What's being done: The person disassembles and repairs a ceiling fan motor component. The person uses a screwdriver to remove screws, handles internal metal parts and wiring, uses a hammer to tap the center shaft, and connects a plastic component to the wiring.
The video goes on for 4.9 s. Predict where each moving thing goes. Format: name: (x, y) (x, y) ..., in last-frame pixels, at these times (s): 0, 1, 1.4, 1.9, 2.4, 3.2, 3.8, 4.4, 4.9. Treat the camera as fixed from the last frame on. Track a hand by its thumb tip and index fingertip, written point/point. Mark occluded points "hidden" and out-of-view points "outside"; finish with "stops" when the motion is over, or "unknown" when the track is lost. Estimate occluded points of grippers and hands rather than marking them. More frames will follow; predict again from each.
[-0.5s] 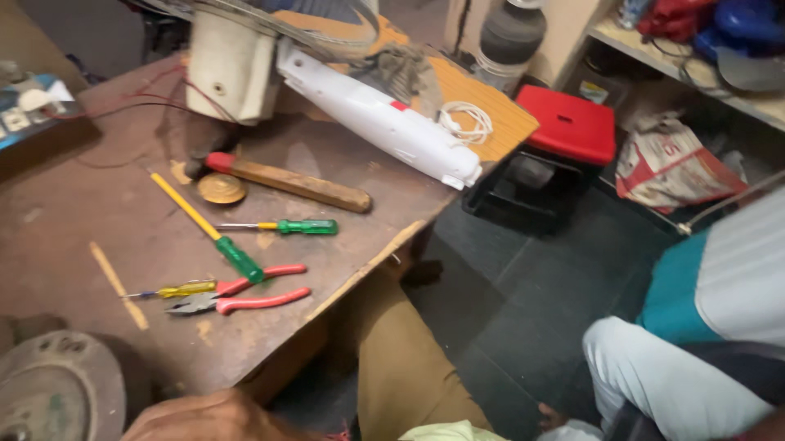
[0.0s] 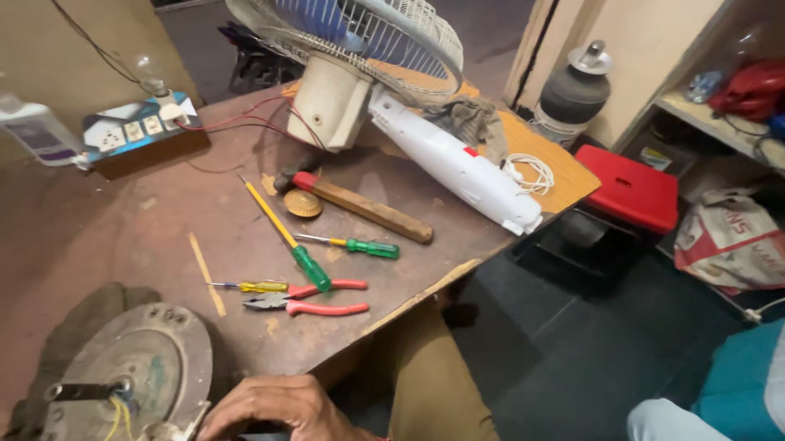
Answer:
off-white plastic ring with terminal connector: (182, 428) outside outside outside (77, 379) (123, 401) (134, 393) (132, 398) (125, 417)
round grey ceiling fan motor: (133, 380) (133, 380) (133, 380) (133, 380) (151, 372) (154, 383) (149, 389) stops
left hand: (208, 371)/(198, 365) outside outside outside (136, 439)/(89, 419) (136, 431)/(73, 430) (134, 425)/(112, 428) (135, 425)/(94, 406) outside/(100, 421)
right hand: (256, 440)/(221, 431) outside outside/(208, 416) outside/(190, 411) (106, 376)/(85, 329) (158, 392)/(147, 361) (160, 392)/(150, 368) (156, 394)/(145, 372) (164, 396)/(153, 381)

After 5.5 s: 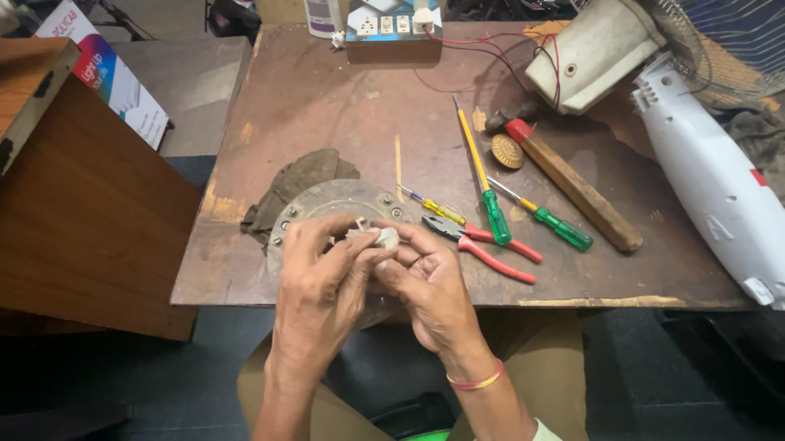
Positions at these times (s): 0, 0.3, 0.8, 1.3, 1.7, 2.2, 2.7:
off-white plastic ring with terminal connector: (374, 236) (380, 238) (368, 238) (314, 264) (348, 381) (469, 251) (395, 235)
left hand: (375, 256)/(373, 230) (366, 269)/(379, 234) (362, 250)/(360, 240) (323, 296)/(296, 286) (338, 364)/(288, 331) (270, 346)/(271, 338) (344, 289)/(306, 258)
right hand: (380, 264)/(375, 229) (375, 259)/(375, 224) (437, 269)/(440, 251) (448, 273)/(452, 260) (352, 397)/(361, 357) (463, 263)/(480, 250) (402, 248)/(396, 229)

